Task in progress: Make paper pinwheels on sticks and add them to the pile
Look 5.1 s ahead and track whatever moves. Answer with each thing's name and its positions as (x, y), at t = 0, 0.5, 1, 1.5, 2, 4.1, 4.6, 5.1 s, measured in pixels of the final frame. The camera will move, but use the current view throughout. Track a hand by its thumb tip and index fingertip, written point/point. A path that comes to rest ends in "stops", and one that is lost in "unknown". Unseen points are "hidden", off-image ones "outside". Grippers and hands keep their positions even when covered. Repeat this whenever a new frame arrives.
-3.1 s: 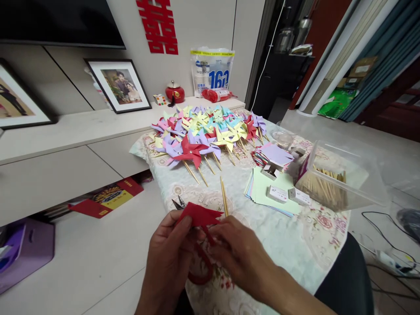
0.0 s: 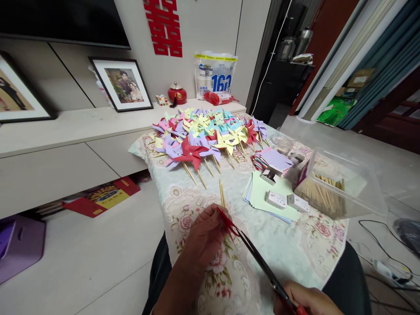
red paper square for a pinwheel: (227, 223) (232, 229) (240, 219) (244, 214) (245, 245) (220, 216) (225, 220) (197, 200)
red-handled scissors: hidden hidden hidden (286, 214) (275, 212) hidden hidden hidden
left hand: (223, 215)/(221, 214) (227, 215)/(228, 219) (229, 213)/(229, 214) (235, 220)/(239, 215) (226, 209)/(237, 207) (214, 206)/(211, 202) (222, 212)/(217, 209) (196, 200)/(190, 191)

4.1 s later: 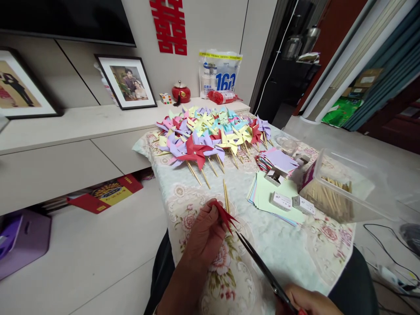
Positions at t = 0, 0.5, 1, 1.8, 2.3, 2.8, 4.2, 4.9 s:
red paper square for a pinwheel: (225, 216) (230, 220) (202, 199) (242, 172) (246, 183) (247, 183) (245, 178) (248, 178)
left hand: (219, 206)/(215, 202) (228, 213)/(222, 209) (201, 200)/(195, 191) (243, 173)/(236, 170) (239, 169)/(242, 169) (244, 175)/(244, 170) (243, 176)/(240, 172) (246, 177)/(247, 174)

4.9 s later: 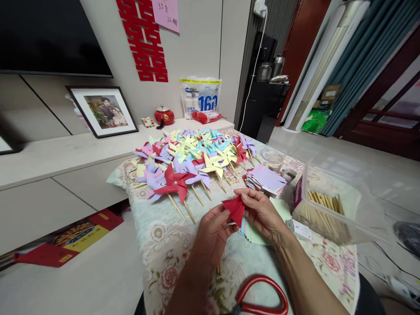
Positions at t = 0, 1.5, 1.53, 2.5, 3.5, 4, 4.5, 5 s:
red paper square for a pinwheel: (235, 209) (237, 220) (236, 220) (243, 204) (234, 205) (236, 195) (225, 200) (224, 200)
left hand: (232, 210)/(233, 205) (234, 208)/(228, 203) (234, 208)/(228, 203) (244, 221)/(234, 199) (232, 207)/(233, 207) (240, 211)/(234, 206) (225, 203)/(222, 200) (223, 203)/(222, 201)
right hand: (240, 194)/(237, 192) (236, 211)/(231, 199) (235, 213)/(230, 200) unknown

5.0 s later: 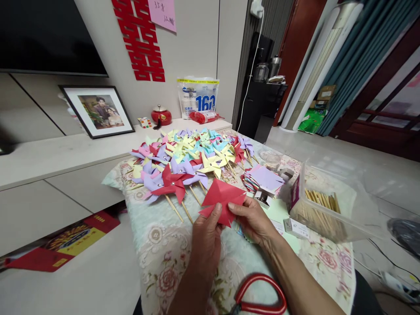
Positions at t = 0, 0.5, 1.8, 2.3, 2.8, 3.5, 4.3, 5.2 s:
red paper square for a pinwheel: (222, 200) (233, 209) (215, 200) (230, 193) (216, 197) (214, 203) stops
right hand: (230, 204)/(227, 199) (236, 204)/(234, 199) (227, 210)/(227, 206) (239, 195)/(240, 197) (227, 213)/(218, 216) (228, 216)/(217, 220) (222, 213)/(223, 216) (226, 212)/(229, 217)

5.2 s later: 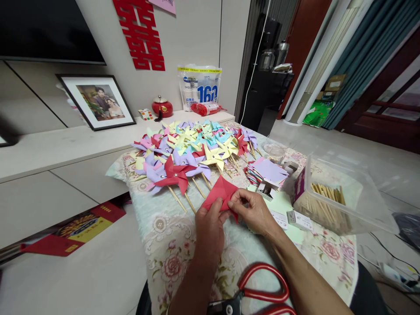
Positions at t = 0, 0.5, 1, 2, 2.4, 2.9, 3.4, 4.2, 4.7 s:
red paper square for a pinwheel: (220, 195) (221, 194) (229, 199) (235, 204) (232, 200) (220, 195) (219, 195) (217, 195) (221, 196)
left hand: (226, 198)/(223, 200) (231, 198)/(227, 196) (233, 199)/(226, 193) (236, 203)/(231, 196) (239, 203)/(234, 196) (228, 221)/(221, 204) (223, 196)/(221, 194) (221, 197)/(218, 194) (226, 200)/(222, 194)
right hand: (229, 203)/(233, 208) (231, 203)/(233, 208) (243, 187)/(242, 180) (235, 202)/(234, 180) (232, 200)/(232, 185) (237, 194)/(239, 174) (231, 205)/(228, 204) (233, 203)/(228, 197) (232, 207)/(229, 208)

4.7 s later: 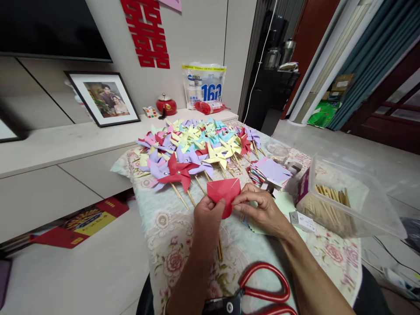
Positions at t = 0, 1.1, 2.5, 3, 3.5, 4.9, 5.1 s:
red paper square for a pinwheel: (224, 194) (228, 196) (239, 210) (239, 210) (246, 191) (225, 193) (226, 193)
left hand: (228, 198)/(224, 192) (232, 202)/(230, 197) (237, 215)/(235, 213) (237, 214)/(234, 208) (246, 187)/(242, 188) (228, 194)/(227, 199) (232, 196)/(229, 200)
right hand: (234, 205)/(232, 207) (238, 205)/(239, 210) (240, 210)/(232, 181) (241, 212)/(231, 181) (248, 191)/(250, 167) (237, 203)/(233, 203) (235, 203)/(235, 206)

